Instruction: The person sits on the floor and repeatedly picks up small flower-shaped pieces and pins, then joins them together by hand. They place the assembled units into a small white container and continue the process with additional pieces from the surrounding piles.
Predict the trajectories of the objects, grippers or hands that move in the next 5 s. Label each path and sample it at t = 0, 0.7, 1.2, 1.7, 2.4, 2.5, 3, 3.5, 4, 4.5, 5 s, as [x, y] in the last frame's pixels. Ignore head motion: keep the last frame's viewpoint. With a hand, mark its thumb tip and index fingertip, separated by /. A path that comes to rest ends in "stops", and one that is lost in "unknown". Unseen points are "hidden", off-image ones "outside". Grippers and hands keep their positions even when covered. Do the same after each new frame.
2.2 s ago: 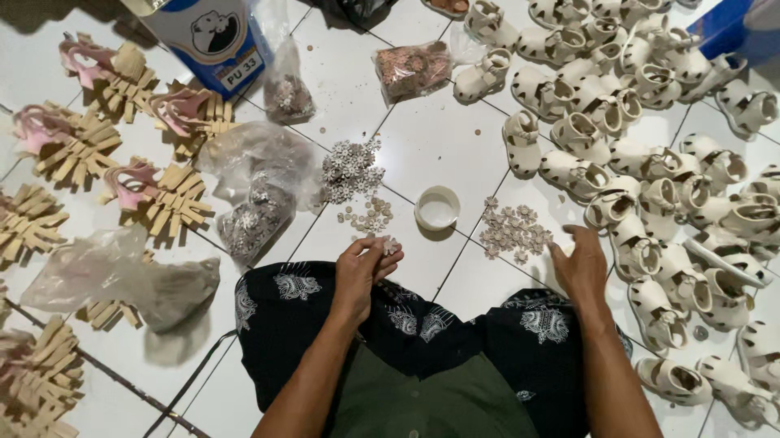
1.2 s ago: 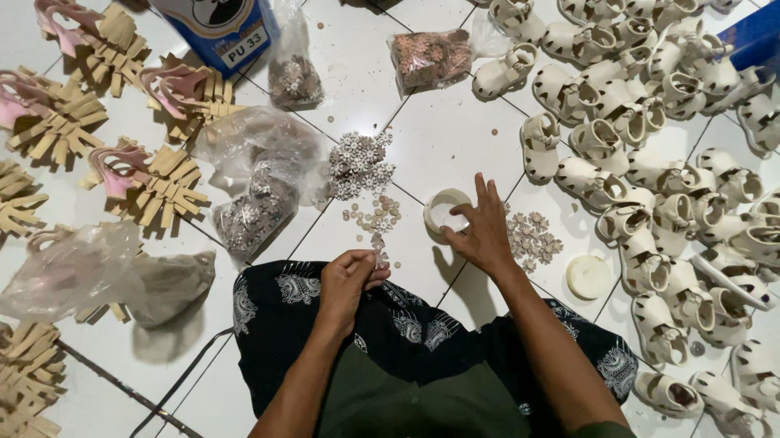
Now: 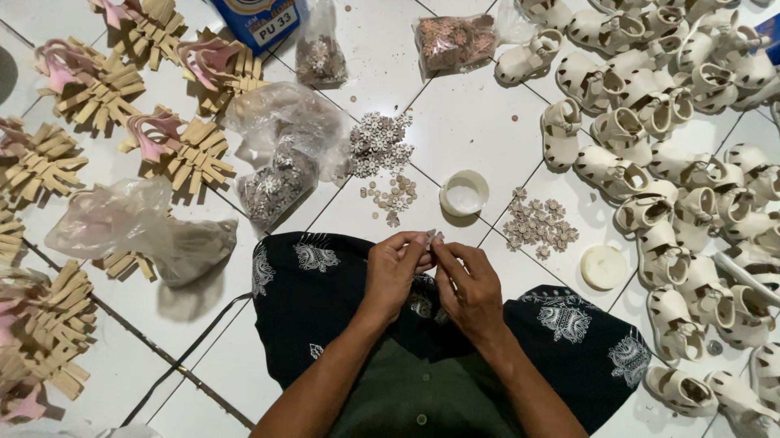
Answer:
small pale pink flower piece: [431, 237] [435, 239] [448, 250] [441, 248] [415, 250] [398, 246] [378, 251] [404, 247] [424, 252] [429, 258] [432, 266]
tiny beige disc: hidden hidden hidden hidden hidden [413, 248] [411, 243] [448, 259] [434, 255] [458, 250] [435, 264]
left hand: [423, 236]/[432, 237] [425, 241]/[436, 240] [419, 245]/[435, 245] [433, 255]/[441, 253] [405, 255]/[412, 252] [389, 250]/[396, 247] [367, 249]/[374, 249] [394, 245]/[402, 243] [414, 250]/[423, 250] [418, 254]/[428, 259] [425, 264]/[430, 264]
right hand: [441, 265]/[435, 239] [441, 267]/[434, 238] [448, 276]/[452, 254] [444, 278]/[446, 257] [451, 262]/[461, 240] [438, 255]/[450, 230] [415, 253]/[413, 237] [452, 261]/[462, 236] [438, 257]/[455, 228] [458, 252]/[472, 228] [441, 260]/[453, 233]

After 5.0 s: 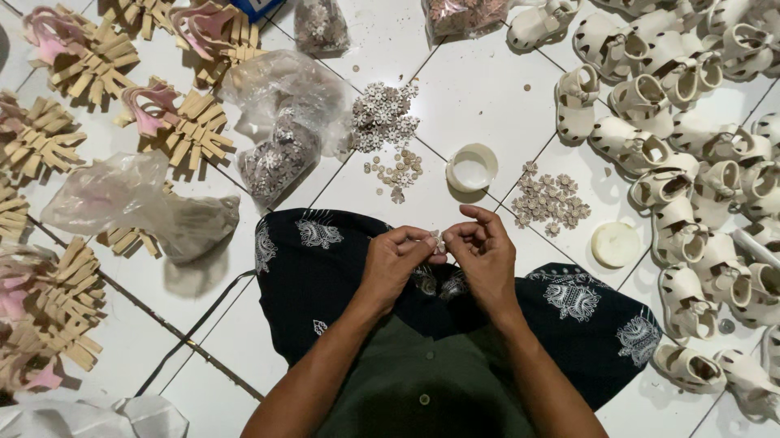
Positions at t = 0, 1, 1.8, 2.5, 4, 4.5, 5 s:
small pale pink flower piece: [439, 243] [433, 247] [446, 260] [519, 188] hidden hidden hidden
small pale pink flower piece: [397, 195] [397, 195] [397, 195] [397, 195] [397, 195] [408, 223] [414, 236]
left hand: [432, 240]/[437, 241] [423, 236]/[441, 245] [442, 253]/[444, 257] [418, 254]/[417, 242] [402, 224]/[400, 229] [410, 229]/[406, 226] [409, 234]/[416, 236]
right hand: [448, 237]/[461, 209] [443, 246]/[457, 216] [456, 250]/[464, 225] [517, 195]/[529, 181] [425, 218]/[437, 193] [419, 226]/[431, 195] [464, 203]/[477, 182]

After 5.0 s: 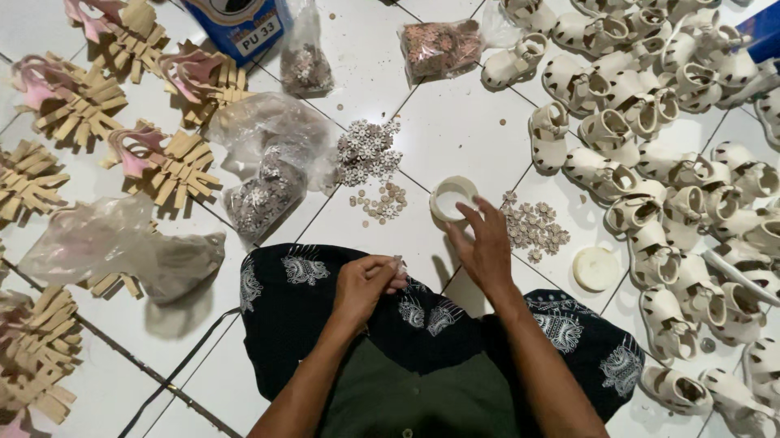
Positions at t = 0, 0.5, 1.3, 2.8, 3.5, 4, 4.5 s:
small pale pink flower piece: [397, 265] [386, 265] [404, 261] [413, 262] [400, 270] [399, 267] [394, 273]
left hand: [395, 262]/[402, 263] [378, 267]/[387, 268] [395, 258]/[404, 260] [412, 260]/[419, 259] [395, 265]/[405, 271] [398, 267]/[404, 267] [390, 274]/[396, 276]
right hand: [448, 230]/[459, 208] [435, 233]/[451, 217] [514, 237]/[495, 230] [431, 287]/[420, 263] [444, 279]/[441, 262] [421, 295]/[407, 269] [430, 306]/[426, 288]

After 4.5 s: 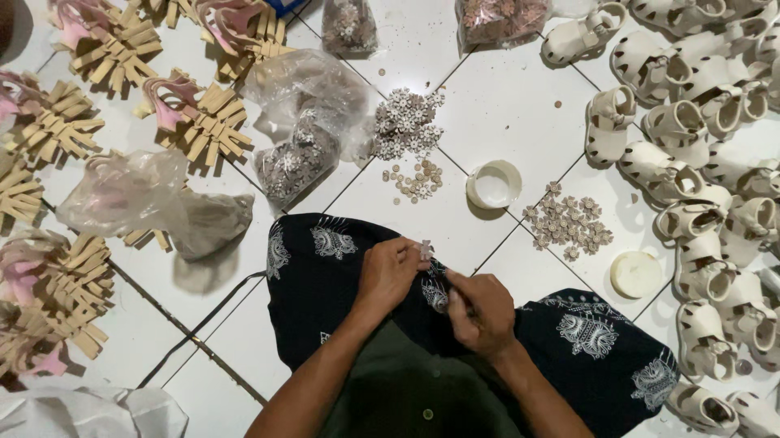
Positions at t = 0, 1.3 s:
right hand: [454, 286]/[453, 268] [455, 237]/[467, 211]

